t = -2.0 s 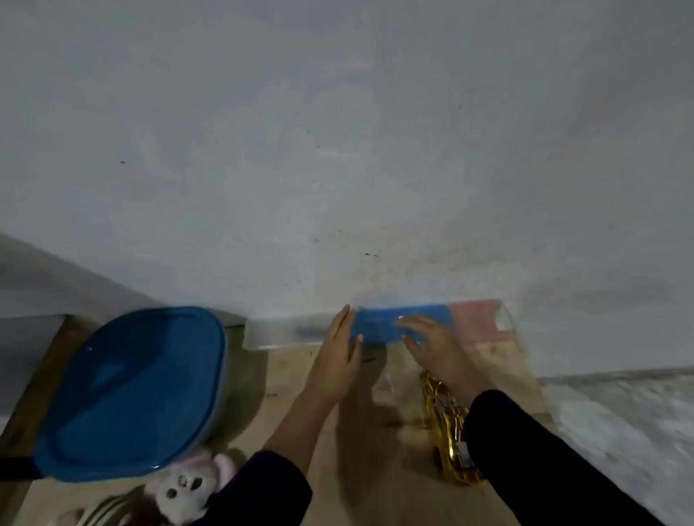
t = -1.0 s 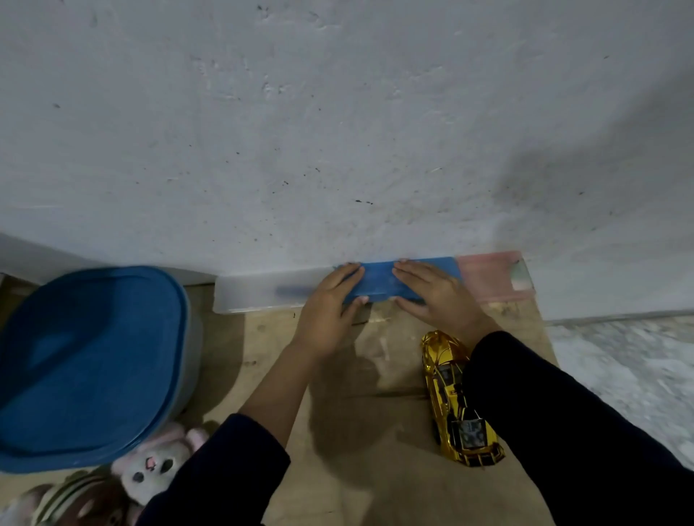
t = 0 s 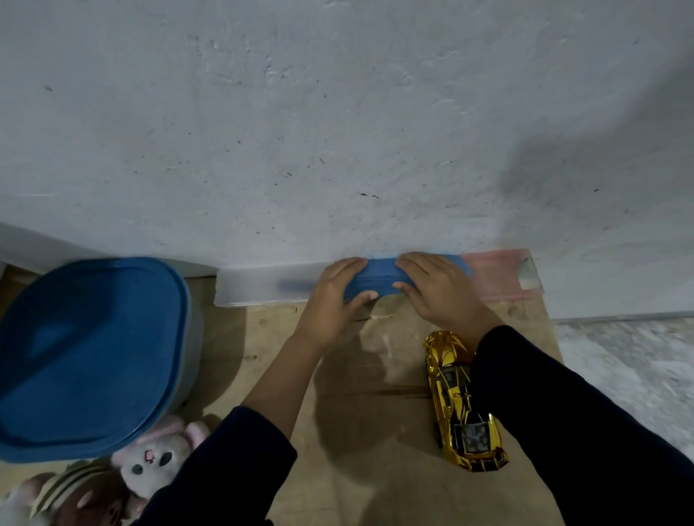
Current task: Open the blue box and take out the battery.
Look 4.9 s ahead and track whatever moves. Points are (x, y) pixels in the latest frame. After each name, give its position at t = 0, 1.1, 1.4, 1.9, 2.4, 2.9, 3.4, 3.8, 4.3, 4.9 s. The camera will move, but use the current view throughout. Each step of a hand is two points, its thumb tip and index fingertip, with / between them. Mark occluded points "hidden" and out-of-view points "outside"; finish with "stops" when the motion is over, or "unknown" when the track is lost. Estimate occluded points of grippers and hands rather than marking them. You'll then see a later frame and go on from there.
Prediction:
blue and white battery: hidden (375, 281) (375, 281) (375, 293) (376, 305) (391, 297) (405, 289) (377, 292) (358, 303) (363, 292)
blue and white battery: hidden (404, 294) (404, 294) (401, 297) (398, 299) (396, 301) (395, 301) (369, 306) (357, 308) (363, 300)
left hand: (374, 291)/(363, 258) (356, 255)/(364, 251) (354, 255)/(362, 252) stops
right hand: (395, 279)/(401, 265) (395, 306)/(401, 275) (390, 305)/(387, 278) (355, 310)/(361, 287) (353, 311)/(375, 296) (396, 305)/(402, 295) (399, 307)/(402, 284) (373, 313)/(368, 278) (347, 312)/(365, 298) (343, 304)/(362, 288)

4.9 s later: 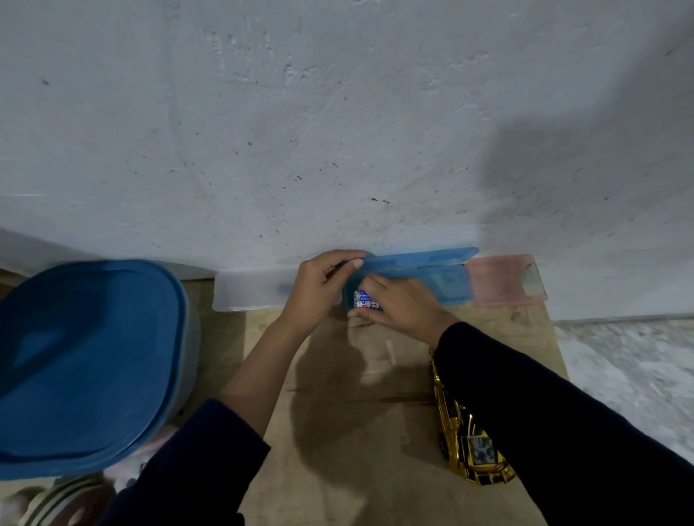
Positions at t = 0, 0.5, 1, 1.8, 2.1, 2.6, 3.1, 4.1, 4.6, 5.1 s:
blue and white battery: (367, 296) (376, 304) (386, 311) stops
blue and white battery: (368, 305) (375, 329) (374, 347) stops
black-handled screwdriver: hidden hidden hidden hidden hidden hidden hidden (253, 305) (253, 305) (272, 309)
left hand: (357, 262)/(366, 250) (354, 268)/(359, 257) (355, 301)/(360, 288) (319, 302)/(312, 267) (258, 329)/(205, 295) (244, 313)/(198, 293) (242, 294)/(209, 284) (238, 305)/(202, 292) (234, 319)/(209, 299) (235, 320)/(210, 299)
right hand: (347, 308)/(365, 291) (374, 336)/(376, 313) (407, 296)/(403, 279) (387, 295)/(380, 285) (304, 328)/(286, 299) (287, 314)/(282, 289) (272, 294)/(285, 282) (262, 279)/(271, 270) (288, 291)/(283, 289) (294, 309)/(288, 299)

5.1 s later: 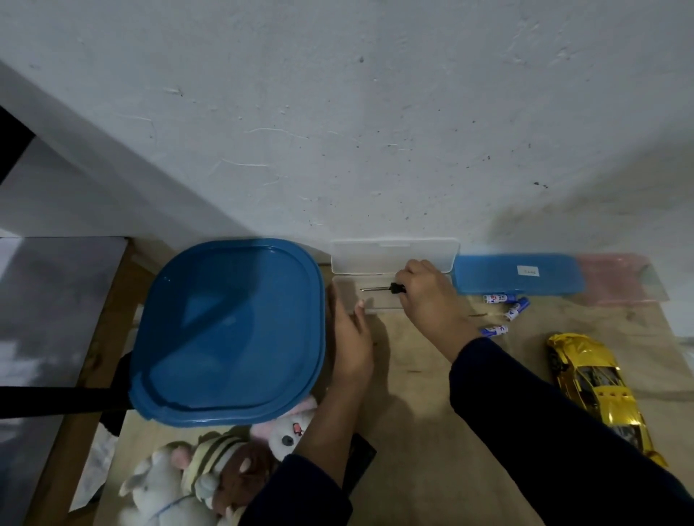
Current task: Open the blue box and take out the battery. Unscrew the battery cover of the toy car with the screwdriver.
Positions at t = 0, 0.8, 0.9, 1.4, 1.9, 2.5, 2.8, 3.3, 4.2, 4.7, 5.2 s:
black-handled screwdriver: (401, 289) (497, 278) (554, 285) outside (690, 427) outside outside outside outside outside (657, 411)
gold toy car: (603, 395) (603, 395) (603, 395) (612, 392) (601, 387) (654, 402) (654, 427) outside outside (644, 434) (548, 417)
black battery cover: hidden hidden hidden hidden hidden hidden hidden outside (686, 412) (646, 439) (555, 423)
left hand: (357, 299)/(330, 280) (372, 302)/(338, 278) (393, 300)/(356, 271) outside/(616, 359) (652, 443)/(608, 355) outside/(662, 345) outside/(635, 342) outside (651, 463)/outside (616, 485)/(661, 413) (538, 475)/(559, 396)
right hand: (407, 294)/(401, 284) (485, 278)/(482, 266) (526, 279)/(523, 269) (655, 397)/(663, 398) (658, 395)/(653, 408) (676, 337)/(655, 284) (681, 343)/(613, 291) outside/(655, 299) outside outside/(679, 330) (639, 409)/(646, 410)

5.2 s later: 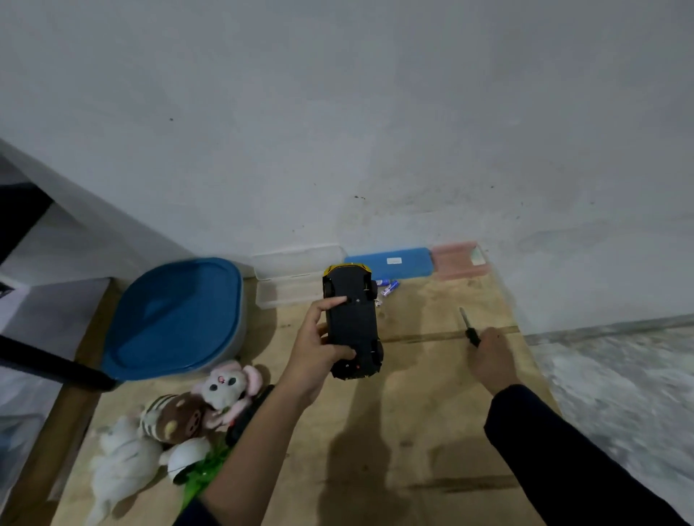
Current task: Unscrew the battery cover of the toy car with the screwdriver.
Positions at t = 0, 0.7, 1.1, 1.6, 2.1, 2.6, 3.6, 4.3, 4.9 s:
black-handled screwdriver: (473, 336) (360, 219) (384, 210) (391, 208) (390, 220) (378, 221) (365, 218) (360, 221) (352, 230)
gold toy car: (351, 321) (312, 243) (330, 233) (335, 228) (330, 236) (326, 231) (331, 243) (331, 246) (327, 251)
black battery cover: (352, 322) (312, 245) (330, 236) (335, 232) (331, 240) (327, 235) (333, 247) (331, 248) (329, 255)
left hand: (351, 359)/(348, 303) (322, 283)/(304, 224) (336, 272)/(323, 213) (336, 264)/(331, 206) (333, 273)/(326, 214) (328, 267)/(323, 210) (331, 280)/(325, 222) (335, 284)/(324, 226) (332, 288)/(320, 232)
right hand: (473, 343)/(480, 344) (373, 210)/(366, 207) (393, 200)/(388, 203) (400, 196)/(393, 202) (403, 200)/(396, 215) (383, 190)/(396, 213) (354, 199)/(360, 181) (358, 200)/(360, 190) (363, 215)/(357, 212)

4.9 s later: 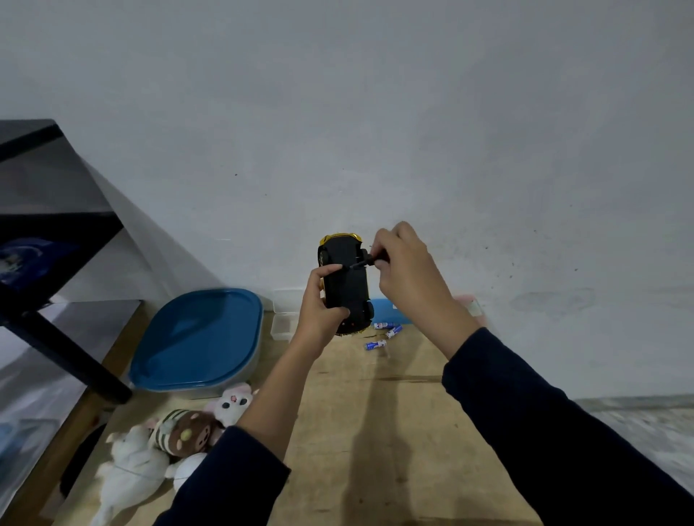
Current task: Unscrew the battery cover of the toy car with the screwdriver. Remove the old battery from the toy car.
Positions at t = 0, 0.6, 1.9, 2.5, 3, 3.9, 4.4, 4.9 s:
black-handled screwdriver: (373, 258) (367, 261) (437, 383) (431, 375) stops
gold toy car: (346, 283) (342, 285) (339, 330) (353, 329) (346, 329) (321, 333) (352, 316) (365, 309)
black battery cover: (347, 286) (343, 288) (340, 330) (352, 329) (375, 316) (399, 401) stops
blue and white battery: hidden hidden hidden hidden (344, 321) (320, 325) (351, 308) (364, 301)
white battery: hidden hidden hidden hidden (345, 330) (321, 334) (352, 317) (366, 310)
left hand: (347, 315)/(342, 267) (342, 316)/(338, 268) (338, 363)/(336, 315) (347, 362)/(351, 315) (345, 360)/(340, 304) (325, 364)/(314, 310) (356, 346)/(347, 292) (370, 339)/(360, 281)
right hand: (379, 254)/(374, 252) (369, 241)/(379, 246) (444, 382)/(442, 374) (363, 326)/(362, 326) (390, 312)/(390, 318) (405, 396)/(411, 392) (377, 309)/(371, 312) (384, 295)/(376, 301)

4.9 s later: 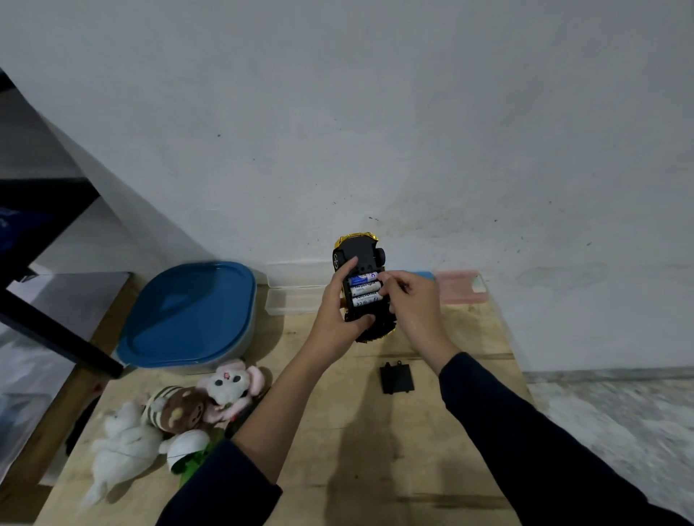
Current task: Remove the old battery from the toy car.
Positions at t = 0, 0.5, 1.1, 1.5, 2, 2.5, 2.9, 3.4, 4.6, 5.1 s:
gold toy car: (364, 287) (354, 290) (341, 291) (337, 288) (352, 287) (354, 285) (364, 286) (362, 279) (348, 277) (340, 280)
blue and white battery: (363, 279) (354, 281) (342, 281) (391, 258) hidden hidden hidden hidden hidden hidden
white battery: (365, 289) (356, 291) (340, 294) (337, 289) (352, 289) (357, 288) (366, 289) (365, 282) (353, 278) (341, 284)
left hand: (370, 319)/(359, 258) (360, 323)/(349, 262) (348, 324)/(334, 262) (344, 320)/(329, 258) (360, 322)/(348, 259) (364, 327)/(348, 258) (371, 329)/(359, 259) (372, 322)/(359, 249) (357, 318)/(341, 246) (349, 319)/(332, 246)
right hand: (386, 273)/(376, 279) (383, 275)/(370, 277) (342, 283)/(349, 270) (394, 253)/(391, 245) (358, 283)/(379, 252) (346, 289)/(369, 275) (355, 290)/(377, 280) (366, 285)/(373, 286) (345, 280)/(364, 275) (335, 285)/(335, 275)

